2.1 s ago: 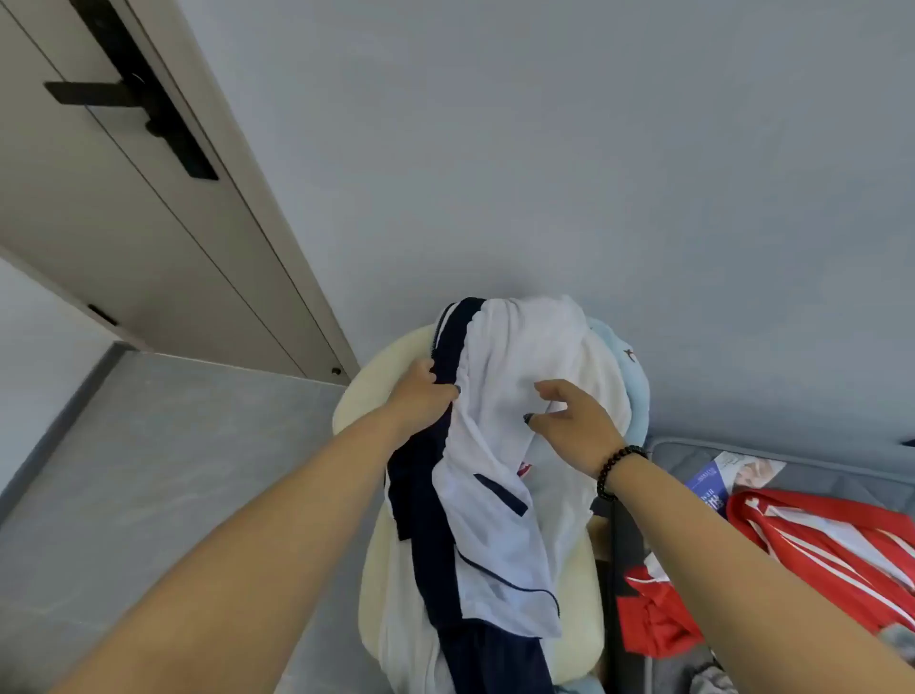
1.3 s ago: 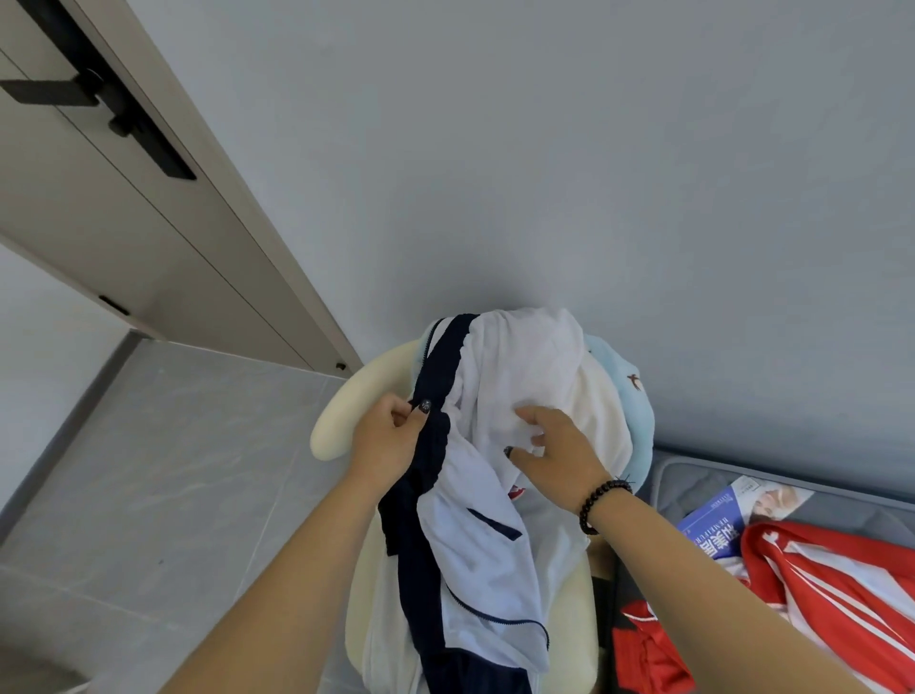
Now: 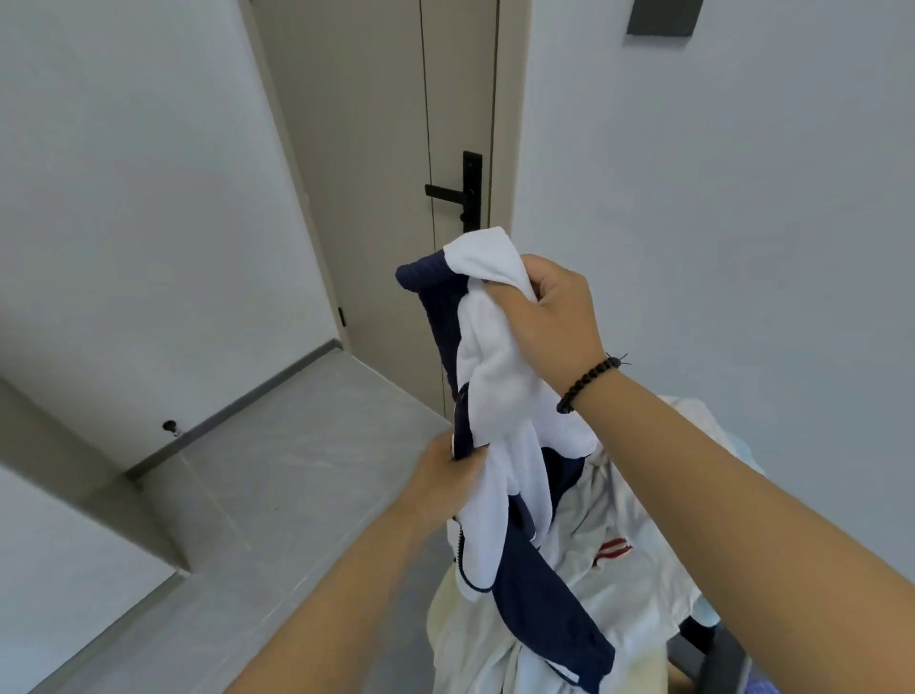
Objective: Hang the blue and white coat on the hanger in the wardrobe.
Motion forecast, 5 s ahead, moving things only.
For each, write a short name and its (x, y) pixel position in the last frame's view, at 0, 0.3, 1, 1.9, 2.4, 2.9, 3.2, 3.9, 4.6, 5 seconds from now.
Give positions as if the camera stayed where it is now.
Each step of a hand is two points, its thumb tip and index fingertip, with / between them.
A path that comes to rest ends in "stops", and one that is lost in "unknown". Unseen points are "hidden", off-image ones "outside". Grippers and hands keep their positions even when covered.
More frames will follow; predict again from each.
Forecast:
navy and white zip coat: (508, 451) (379, 580) outside outside outside outside outside outside outside outside
white wardrobe door with black handle: (64, 572) (64, 572) (64, 572) (64, 572) (64, 572) (64, 572) (64, 572) (64, 572) outside outside
left hand: (483, 446)/(472, 464) (338, 474)/(358, 444) outside outside outside unknown
right hand: (487, 279)/(493, 299) (392, 458)/(392, 428) (84, 536)/(123, 558) outside outside outside unknown

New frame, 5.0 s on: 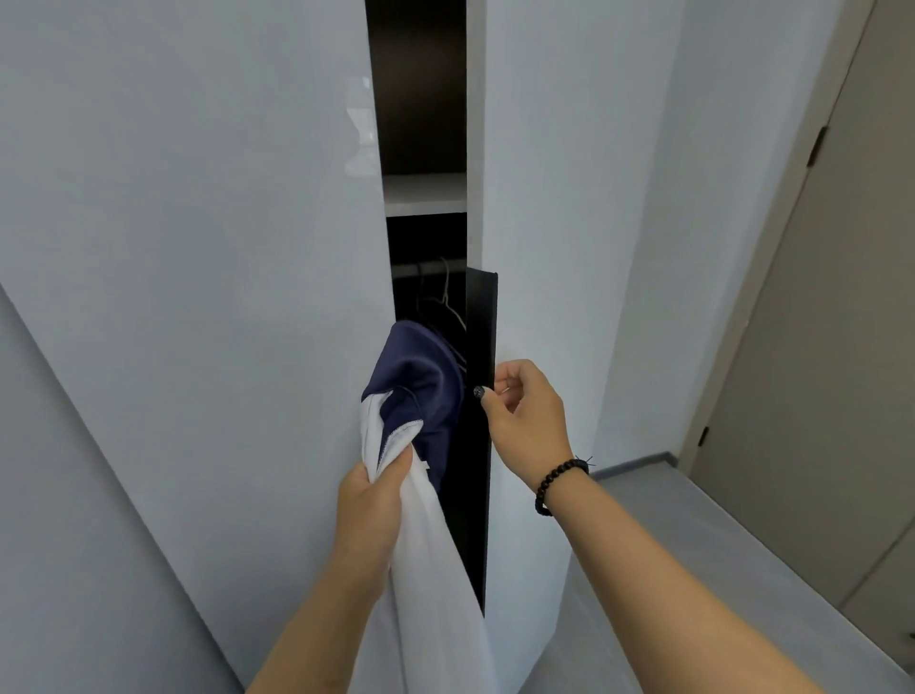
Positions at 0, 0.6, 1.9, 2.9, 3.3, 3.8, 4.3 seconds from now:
navy and white zip coat: (419, 508) (638, 619) (654, 494) (559, 534) (541, 547) outside outside
white wardrobe door with black handle: (558, 308) (715, 336) (789, 290) stops
plain white wardrobe door: (214, 315) (214, 315) (214, 315) (209, 302) (207, 296) (170, 391) (116, 413)
left hand: (408, 443)/(411, 447) (594, 518)/(584, 517) (679, 388)/(692, 379) unknown
right hand: (483, 389)/(489, 380) (733, 442)/(767, 429) (657, 462)/(653, 461) (567, 457)/(563, 477) (531, 472)/(543, 504) (549, 641)/outside outside

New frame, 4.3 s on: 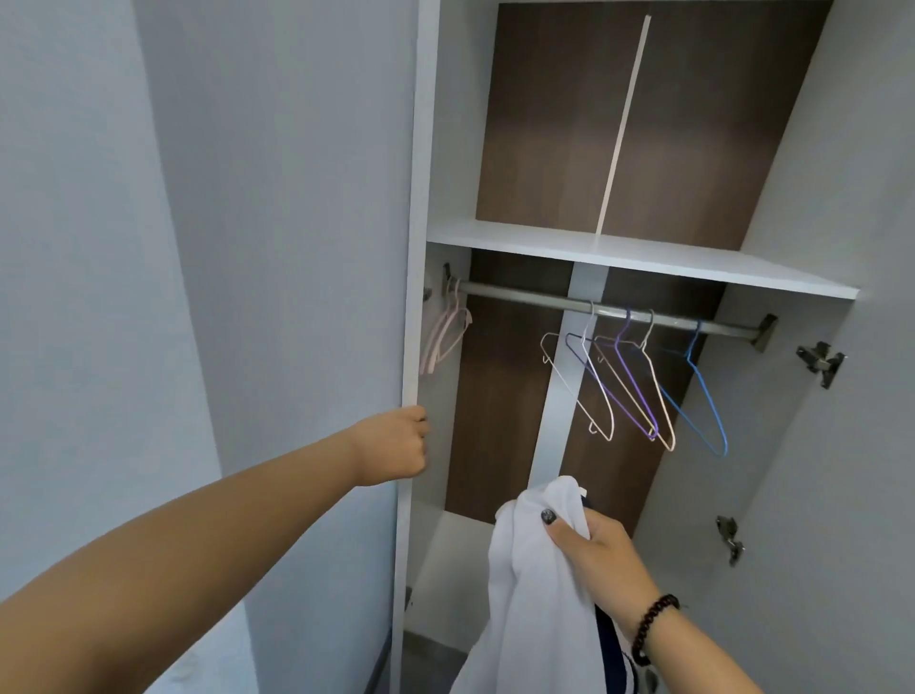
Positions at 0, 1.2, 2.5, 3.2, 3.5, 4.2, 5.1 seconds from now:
navy and white zip coat: (540, 601) (466, 620) (667, 470) (594, 386) (593, 376) (601, 427) (510, 545)
plain white wardrobe door: (415, 343) (379, 277) stops
blue hanger: (696, 393) (696, 393) (696, 393) (696, 393) (691, 392) (712, 388) (756, 495)
left hand: (376, 450)/(379, 457) (498, 494)/(513, 515) (619, 426)/(629, 413) (620, 331)/(618, 326) (614, 322)/(613, 315) (588, 350)/(580, 345) (535, 408)/(551, 391)
right hand: (545, 515)/(552, 548) (477, 525)/(475, 508) (702, 417)/(723, 426) (690, 369)/(706, 373) (683, 366)/(707, 367) (715, 353)/(715, 363) (732, 433)/(737, 455)

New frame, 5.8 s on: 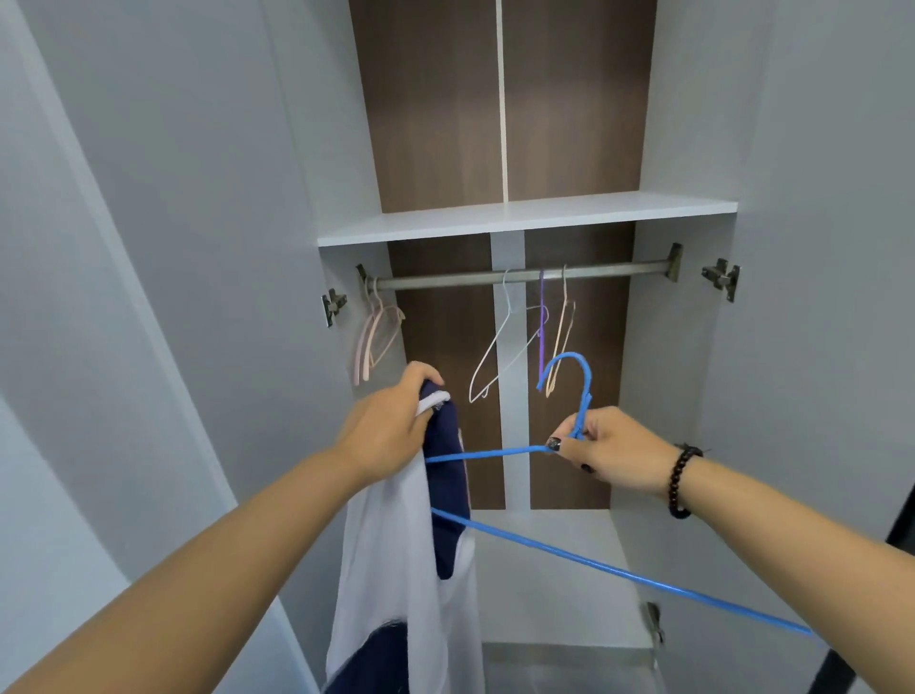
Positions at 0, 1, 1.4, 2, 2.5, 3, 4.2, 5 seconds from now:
navy and white zip coat: (407, 558) (488, 533) (495, 537) (448, 495) (420, 477) (451, 492) (506, 491) (481, 490)
blue hanger: (586, 494) (610, 480) (617, 484) (500, 332) (410, 248) (430, 387) (465, 403) (459, 389)
left hand: (430, 401)/(436, 384) (504, 399)/(488, 396) (495, 413)/(489, 422) (398, 350)/(401, 365) (347, 336)/(364, 326) (323, 381)/(332, 401) (374, 402)/(372, 422) (409, 424)/(402, 446)
right hand: (553, 440)/(550, 459) (573, 408)/(567, 424) (609, 406)/(579, 446) (522, 435)/(505, 427) (445, 429)/(450, 445) (544, 398)/(578, 408) (622, 353)/(645, 355) (484, 378)/(504, 387)

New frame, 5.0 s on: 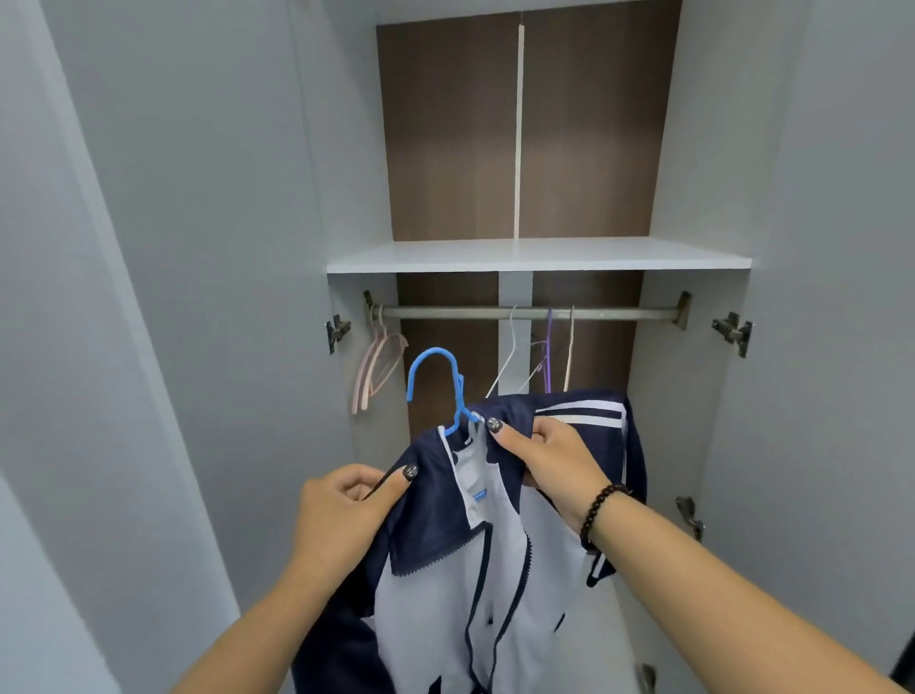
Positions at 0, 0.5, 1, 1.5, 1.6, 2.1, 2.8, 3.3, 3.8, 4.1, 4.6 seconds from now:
navy and white zip coat: (479, 551) (483, 581) (619, 525) (679, 499) (678, 490) (640, 429) (604, 411) (607, 419) (612, 426) stops
blue hanger: (462, 436) (496, 467) (626, 446) (666, 428) (669, 416) (642, 356) (610, 336) (610, 346) stops
left hand: (407, 471)/(398, 496) (439, 485)/(424, 496) (587, 448)/(570, 454) (644, 451)/(620, 435) (649, 453)/(633, 441) (603, 393)/(609, 390) (595, 406)/(585, 411) (588, 419)/(577, 426) (598, 416)/(586, 432) (597, 423)/(591, 438) (614, 522)/(594, 502)
right hand: (489, 427)/(509, 438) (529, 479)/(550, 409) (634, 456)/(650, 466) (688, 433)/(692, 443) (686, 421)/(690, 430) (658, 358)/(661, 365) (622, 336)/(629, 337) (621, 350)/(632, 347) (571, 448)/(593, 448) (595, 472)/(600, 480) (583, 450)/(583, 456)

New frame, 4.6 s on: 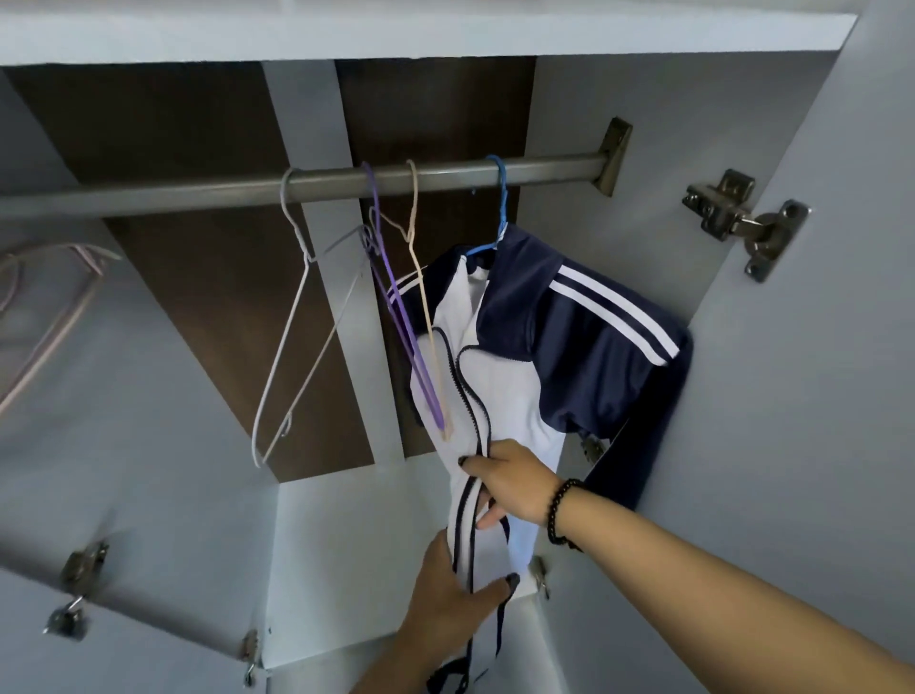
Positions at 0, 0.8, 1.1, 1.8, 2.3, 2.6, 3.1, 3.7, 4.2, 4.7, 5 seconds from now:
navy and white zip coat: (515, 401) (489, 443) (458, 496) (412, 550) (465, 583) (475, 612) (464, 678) (438, 658) (423, 669) (429, 659) (447, 623)
left hand: (517, 576)/(483, 528) (450, 573)/(468, 581) (423, 661)/(421, 662) outside outside outside outside outside outside outside outside
right hand: (460, 462)/(461, 479) outside/(451, 685) outside outside outside outside outside outside outside outside outside

